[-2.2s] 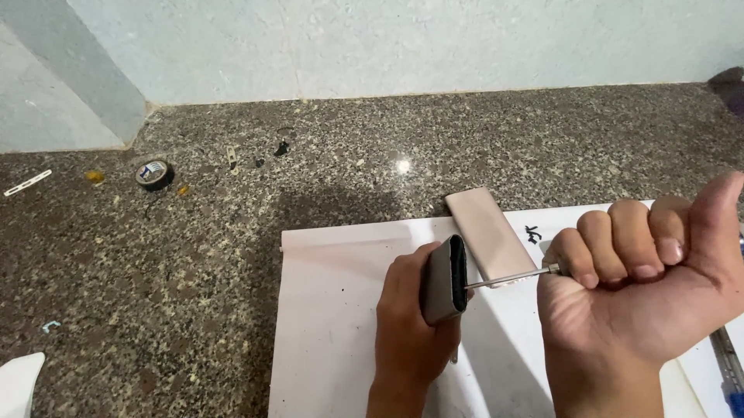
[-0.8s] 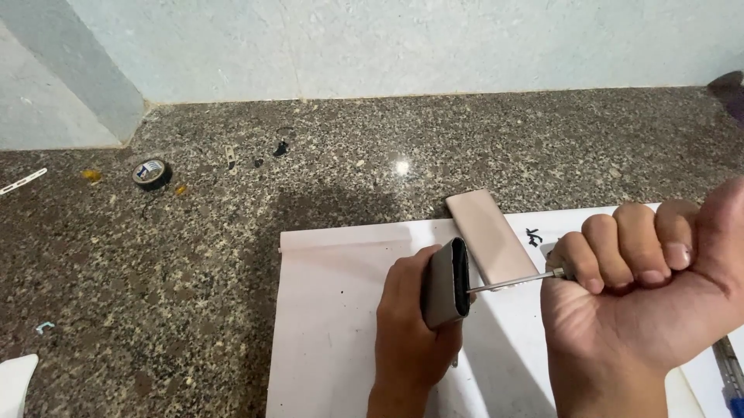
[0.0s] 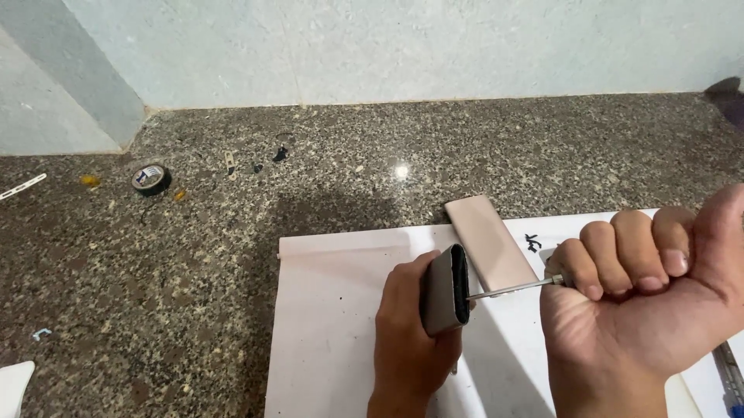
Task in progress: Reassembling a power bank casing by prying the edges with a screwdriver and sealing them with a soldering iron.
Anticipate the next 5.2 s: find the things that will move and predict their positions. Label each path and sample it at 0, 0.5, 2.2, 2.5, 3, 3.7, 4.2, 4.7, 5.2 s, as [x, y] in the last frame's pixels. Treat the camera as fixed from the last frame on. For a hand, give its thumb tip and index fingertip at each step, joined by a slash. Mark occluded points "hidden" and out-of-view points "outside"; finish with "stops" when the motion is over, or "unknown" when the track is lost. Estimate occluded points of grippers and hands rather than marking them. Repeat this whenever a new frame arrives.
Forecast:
gray metal power bank casing: [444, 291] [447, 293] [424, 287] [454, 296] stops
blue-handled screwdriver: [558, 280] [561, 280] [609, 288] [593, 275] [584, 275] [584, 272] [590, 270] [570, 268] [574, 270]
left hand: [457, 301]/[438, 253] [464, 300]/[438, 253] [443, 283]/[426, 254] [449, 316]/[444, 259] [445, 320]/[443, 259] [446, 319]/[443, 259] [445, 319]/[444, 259] [447, 317]/[445, 259] [450, 311]/[448, 262]
right hand: [732, 192]/[671, 272] [723, 195]/[676, 273] [737, 272]/[730, 316] [731, 255]/[726, 310] [703, 244]/[710, 287] [703, 240]/[711, 286] [709, 234]/[714, 282] [699, 237]/[695, 271] [704, 216]/[688, 273]

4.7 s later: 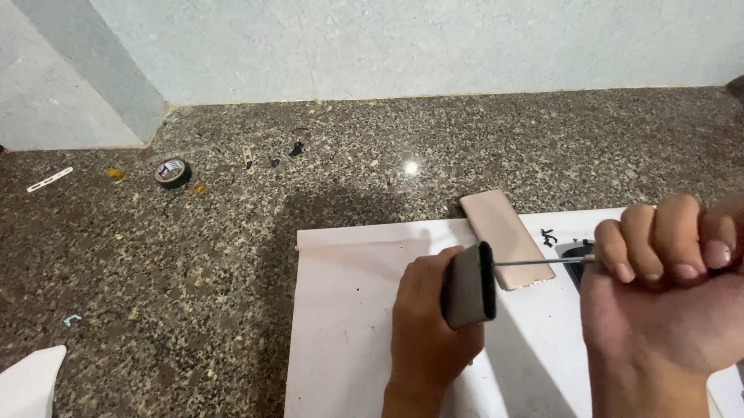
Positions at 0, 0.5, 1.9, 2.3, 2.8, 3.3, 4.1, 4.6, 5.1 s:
gray metal power bank casing: [470, 286] [473, 290] [460, 288] [458, 287] [454, 285] [464, 289] [462, 287] [456, 286] [456, 285]
blue-handled screwdriver: [589, 259] [592, 261] [576, 256] [574, 256] [566, 255] [590, 257] [580, 255] [573, 255] [570, 254]
left hand: [463, 308]/[461, 251] [466, 302]/[465, 254] [461, 305]/[459, 253] [457, 305]/[459, 255] [462, 286]/[454, 252] [454, 309]/[462, 255] stops
right hand: [722, 228]/[717, 261] [728, 207]/[710, 264] [722, 186]/[681, 253] [712, 188]/[677, 251] [694, 190]/[664, 250] [739, 185]/[703, 257] [739, 185]/[694, 258] [712, 184]/[680, 252] [696, 189]/[674, 248]

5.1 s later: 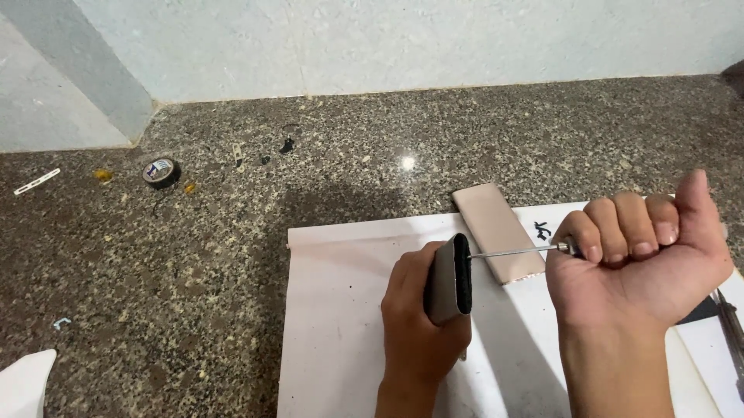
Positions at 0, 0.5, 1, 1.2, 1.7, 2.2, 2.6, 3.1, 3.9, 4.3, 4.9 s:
gray metal power bank casing: [448, 280] [447, 279] [431, 276] [448, 279] [459, 282] [453, 280] [480, 293] [482, 292] [482, 293] [480, 292] [470, 288]
blue-handled screwdriver: [563, 246] [560, 246] [540, 245] [572, 245] [577, 251] [571, 247] [518, 252] [628, 249] [620, 249] [613, 249] [597, 246]
left hand: [448, 301]/[449, 246] [447, 305]/[448, 246] [449, 268]/[438, 246] [447, 304]/[450, 250] [452, 303]/[455, 247] [445, 309]/[450, 246] [460, 307]/[462, 253] [464, 314]/[467, 255] [462, 313]/[468, 257] [464, 311]/[466, 255] [459, 311]/[462, 251]
right hand: [689, 177]/[666, 238] [680, 181]/[659, 240] [637, 187]/[635, 242] [700, 172]/[681, 237] [742, 177]/[696, 257] [701, 176]/[675, 242] [615, 193]/[611, 244] [732, 221]/[737, 261] [732, 205]/[738, 247] [726, 207]/[731, 241] [724, 202]/[715, 242]

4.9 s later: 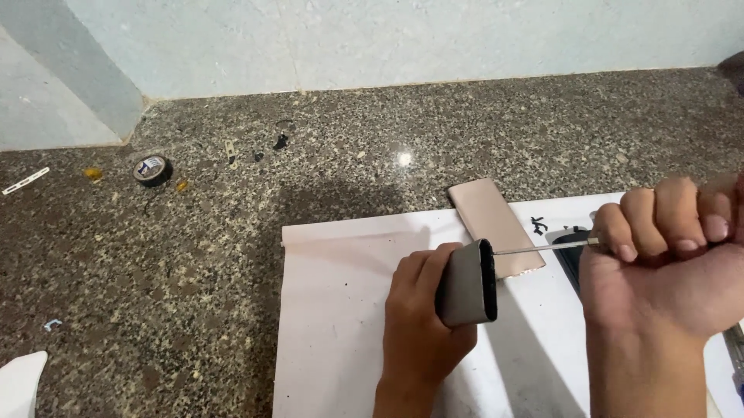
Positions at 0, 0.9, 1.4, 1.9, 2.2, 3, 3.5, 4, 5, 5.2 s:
gray metal power bank casing: [466, 284] [439, 277] [460, 281] [477, 286] [477, 287] [462, 283] [445, 280] [435, 277] [455, 279] [444, 278]
blue-handled screwdriver: [593, 242] [557, 239] [594, 245] [637, 257] [615, 261] [588, 263] [568, 262] [553, 261] [574, 277] [565, 271]
left hand: [455, 308]/[457, 247] [440, 292]/[442, 244] [447, 305]/[452, 246] [459, 308]/[462, 251] [461, 309]/[462, 251] [451, 309]/[454, 246] [437, 313]/[444, 246] [433, 288]/[443, 250] [445, 306]/[450, 245] [440, 315]/[447, 245]
right hand: [722, 196]/[712, 237] [661, 181]/[651, 233] [732, 196]/[720, 241] outside [743, 179]/[739, 240] [739, 152]/[712, 244] [717, 164]/[688, 250] [677, 167]/[667, 245] [721, 182]/[692, 283] [726, 175]/[695, 281]

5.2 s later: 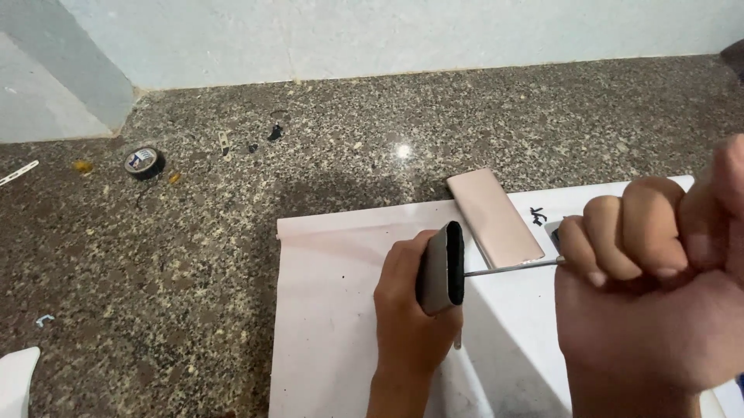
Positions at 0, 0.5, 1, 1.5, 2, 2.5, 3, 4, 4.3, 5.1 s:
gray metal power bank casing: [441, 269] [423, 266] [429, 267] [410, 263] [409, 262] [404, 261] [401, 259] [377, 255] [374, 256] [387, 256]
blue-handled screwdriver: [565, 260] [544, 245] [554, 247] [526, 246] [522, 244] [513, 242] [513, 243] [473, 250] [469, 249] [491, 257]
left hand: [437, 306]/[444, 236] [434, 267]/[430, 237] [432, 278]/[437, 239] [424, 256]/[417, 236] [423, 257]/[419, 235] [420, 254]/[413, 232] [417, 252]/[412, 229] [400, 243]/[397, 225] [399, 244]/[394, 225] [410, 249]/[404, 229]
right hand: [736, 157]/[700, 269] [655, 151]/[657, 227] [696, 144]/[681, 234] [639, 159]/[636, 233] [628, 160]/[624, 230] [606, 165]/[607, 229] [631, 158]/[618, 234] [628, 175]/[576, 262] [616, 176]/[570, 256] [657, 179]/[602, 272]

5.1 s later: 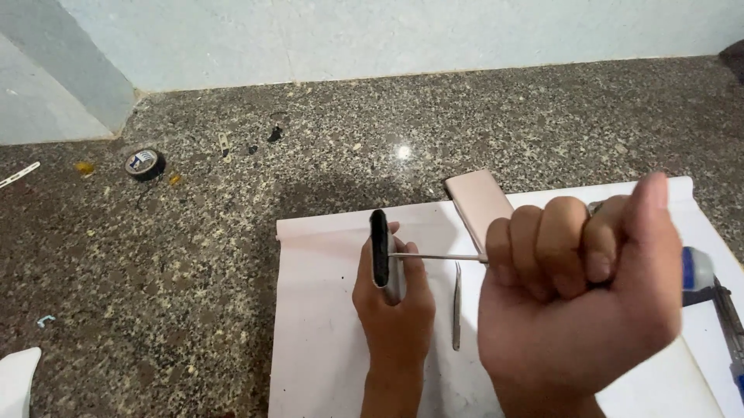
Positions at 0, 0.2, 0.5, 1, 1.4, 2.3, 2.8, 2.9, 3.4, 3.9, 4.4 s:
blue-handled screwdriver: [485, 259] [486, 253] [481, 248] [474, 246] [477, 246] [484, 245] [481, 244] [480, 244] [488, 244] [482, 246] [472, 245]
left hand: [407, 250]/[402, 230] [409, 249]/[397, 225] [406, 247]/[395, 224] [400, 246]/[391, 224] [401, 248]/[391, 225] [407, 251]/[399, 228] [404, 250]/[401, 229] [404, 251]/[398, 226] [407, 252]/[403, 230] [405, 248]/[396, 225] [399, 248]/[387, 223]
right hand: [648, 181]/[594, 274] [643, 180]/[595, 268] [626, 175]/[582, 254] [598, 172]/[569, 247] [592, 172]/[570, 244] [612, 166]/[586, 246] [590, 170]/[577, 239] [586, 169]/[576, 240] [602, 167]/[591, 238] [597, 173]/[579, 245] [563, 176]/[559, 238]

